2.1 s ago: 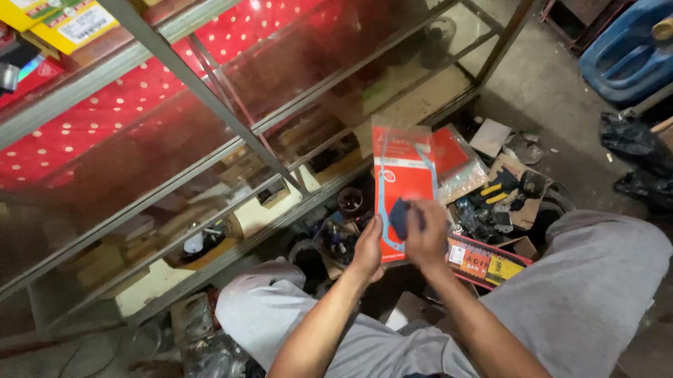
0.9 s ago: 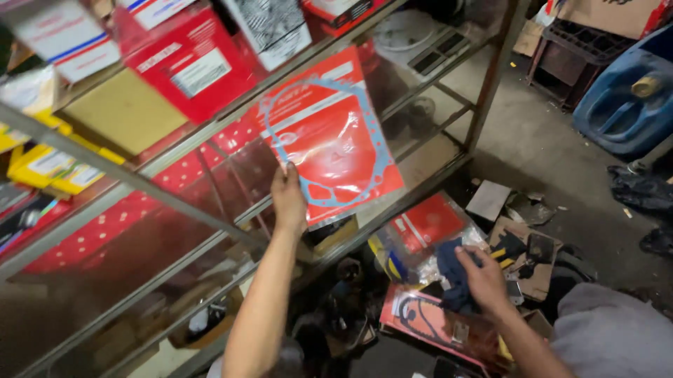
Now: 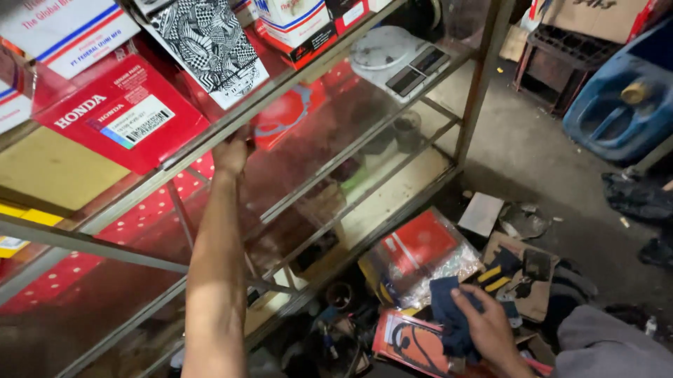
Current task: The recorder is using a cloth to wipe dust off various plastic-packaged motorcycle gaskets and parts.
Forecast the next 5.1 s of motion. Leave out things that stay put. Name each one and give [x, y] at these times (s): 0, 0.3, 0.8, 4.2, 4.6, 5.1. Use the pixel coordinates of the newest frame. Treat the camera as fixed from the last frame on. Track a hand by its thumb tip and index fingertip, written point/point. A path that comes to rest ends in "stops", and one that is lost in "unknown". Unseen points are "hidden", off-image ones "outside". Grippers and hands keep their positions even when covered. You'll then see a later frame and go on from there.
large red packet with blue gasket: [282, 100] [276, 100] [274, 93] hidden hidden [251, 98]
dark blue cloth: [452, 315] [452, 315] [453, 319] [465, 276] [474, 272] [477, 264]
left hand: [246, 124]/[245, 122] [278, 142]/[249, 115] [253, 142]/[254, 127] [383, 263]/[421, 250] [372, 248]/[371, 248] [380, 244]/[363, 249]
right hand: [457, 293]/[453, 292] [458, 292]/[453, 291] [459, 297]/[455, 298] [488, 260]/[484, 257] [500, 256]/[491, 258] [502, 250]/[492, 243]

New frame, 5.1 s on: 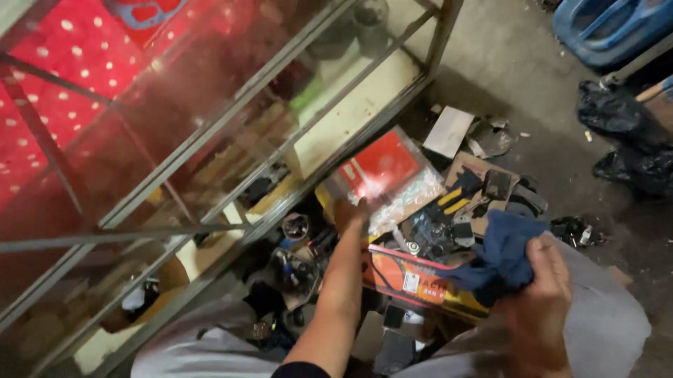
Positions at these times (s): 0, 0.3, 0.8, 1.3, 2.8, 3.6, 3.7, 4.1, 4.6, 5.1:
small red ASTA packet with white back: [376, 168] [377, 176] [382, 232] [389, 314] outside outside outside [334, 371] [349, 357] [368, 374]
dark blue cloth: [498, 255] [485, 261] [425, 259] [396, 282] [392, 266] [391, 291] [385, 277] [388, 269] [377, 263] [396, 274]
left hand: [367, 198]/[347, 202] [357, 202]/[351, 202] [358, 266]/[354, 237] [357, 306]/[369, 271] [336, 293]/[373, 271] [382, 354]/[387, 281] [368, 363]/[379, 282] [294, 327]/[322, 292] [303, 292]/[319, 250] [310, 292]/[299, 264]
right hand: [537, 241]/[522, 228] [521, 243]/[504, 233] [426, 262]/[435, 249] [385, 291]/[390, 275] [384, 294]/[388, 267] [415, 298]/[408, 282] [410, 283]/[403, 271] [404, 271]/[401, 263] [383, 266]/[384, 252] [374, 271]/[375, 261]

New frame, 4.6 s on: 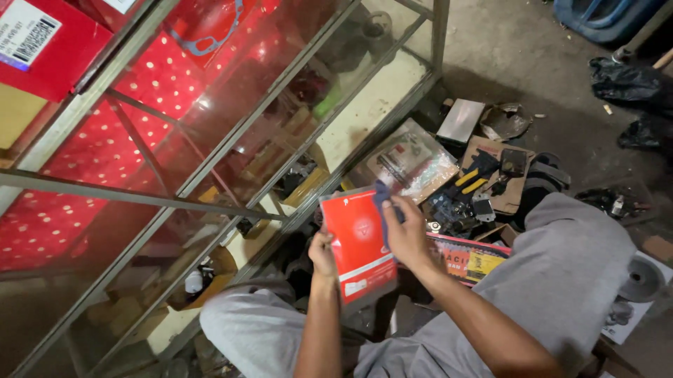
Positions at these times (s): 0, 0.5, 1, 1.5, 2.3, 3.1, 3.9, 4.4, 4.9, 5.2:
small red ASTA packet with white back: [359, 245] [365, 239] [383, 269] [390, 270] [372, 260] [345, 248] [356, 243] [356, 264] [335, 254] [348, 242]
dark blue cloth: [385, 205] [399, 210] [377, 207] [378, 206] [385, 229] [375, 238] [381, 216] [383, 228] [383, 221] [383, 215]
left hand: [331, 234]/[342, 204] [335, 229]/[325, 207] [375, 235]/[372, 230] [376, 234]/[372, 233] [345, 229]/[345, 225] [345, 234]/[340, 217] [343, 238]/[341, 234] [358, 233]/[354, 232] [302, 227]/[309, 224] [309, 222]/[315, 223]
right hand: [388, 204]/[390, 198] [381, 206]/[383, 204] [394, 205]/[390, 201] [392, 208]/[386, 197] [388, 231]/[377, 212] [379, 249]/[369, 227] [386, 224]/[377, 201] [385, 236]/[374, 216] [390, 208]/[381, 195] [384, 218]/[378, 199]

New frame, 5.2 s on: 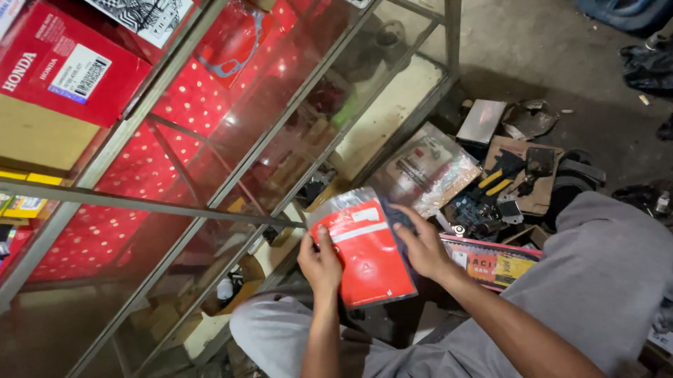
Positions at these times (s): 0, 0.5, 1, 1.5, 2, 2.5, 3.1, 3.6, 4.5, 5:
small red ASTA packet with white back: [363, 250] [374, 256] [367, 252] [328, 225] [346, 210] [364, 202] [358, 203] [351, 208] [394, 244] [417, 262]
dark blue cloth: [397, 223] [408, 227] [404, 238] [397, 249] [401, 248] [411, 247] [415, 239] [405, 235] [381, 264] [417, 239]
left hand: [324, 230]/[330, 231] [343, 233]/[347, 234] [333, 230]/[338, 233] [288, 222]/[292, 219] [347, 222]/[345, 215] [316, 203]/[297, 193] [305, 213]/[300, 204] [310, 218]/[286, 215] [365, 244]/[399, 229] [398, 246]/[427, 244]
right hand: [399, 225]/[392, 207] [410, 207]/[399, 194] [400, 220]/[393, 210] [389, 230]/[383, 218] [416, 217]/[410, 207] [408, 225]/[413, 212] [410, 221]/[412, 208] [396, 231]/[401, 216] [380, 274]/[375, 253] [410, 246]/[417, 232]

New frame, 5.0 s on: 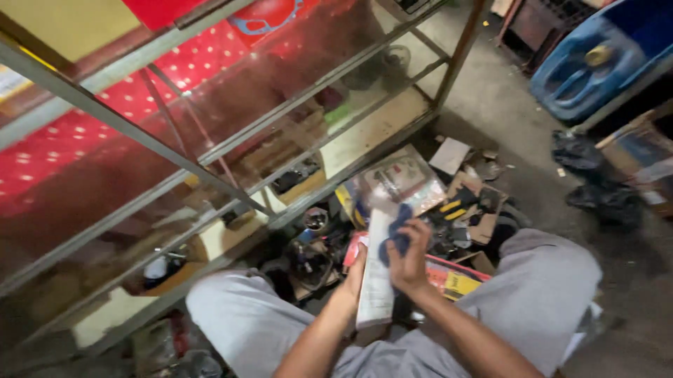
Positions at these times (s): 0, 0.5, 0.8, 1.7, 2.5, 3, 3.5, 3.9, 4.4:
small red ASTA packet with white back: [379, 265] [397, 246] [389, 256] [378, 251] [384, 269] [370, 251] [358, 243] [367, 228] [359, 223]
dark blue cloth: [396, 235] [353, 268] [391, 248] [385, 246] [373, 221] [374, 241] [358, 252] [330, 253] [349, 262]
left hand: [364, 247]/[389, 249] [362, 241]/[378, 237] [375, 235]/[383, 232] [352, 226]/[376, 210] [359, 233]/[384, 217] [347, 223]/[366, 205] [320, 221]/[346, 207] [341, 228]/[348, 217] [320, 222]/[355, 209]
right hand: [389, 242]/[398, 229] [359, 289]/[357, 270] [386, 231]/[382, 215] [372, 218]/[375, 197] [361, 217]/[360, 195] [360, 218]/[360, 197] [342, 237]/[338, 214] [332, 270]/[324, 245] [338, 251]/[335, 224]

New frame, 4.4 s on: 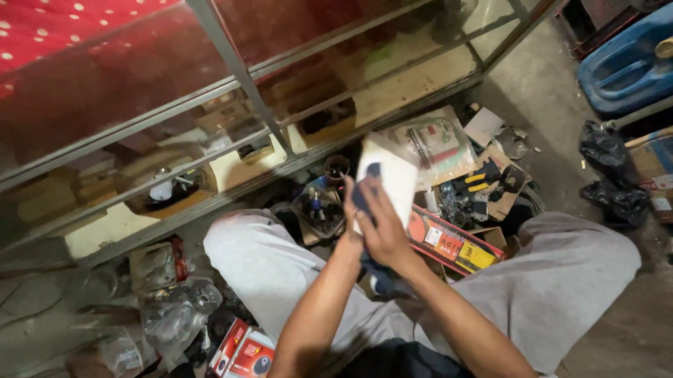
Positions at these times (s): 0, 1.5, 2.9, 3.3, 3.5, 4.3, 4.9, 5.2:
small red ASTA packet with white back: [385, 189] [369, 188] [370, 204] [332, 173] [364, 179] [400, 166] outside outside
dark blue cloth: [370, 226] [382, 225] [410, 239] [403, 245] [389, 257] [381, 225] [374, 197] [379, 202]
left hand: [343, 178]/[385, 173] [367, 207]/[382, 184] [353, 202]/[365, 191] [295, 186]/[309, 168] [332, 190]/[338, 181] [388, 195]/[389, 188] [392, 195]/[385, 188] [396, 201]/[391, 197]
right hand: [362, 212]/[365, 183] [380, 219]/[379, 196] [413, 193]/[416, 184] [412, 220]/[405, 208] [391, 219]/[388, 207] [441, 211]/[428, 207] outside outside

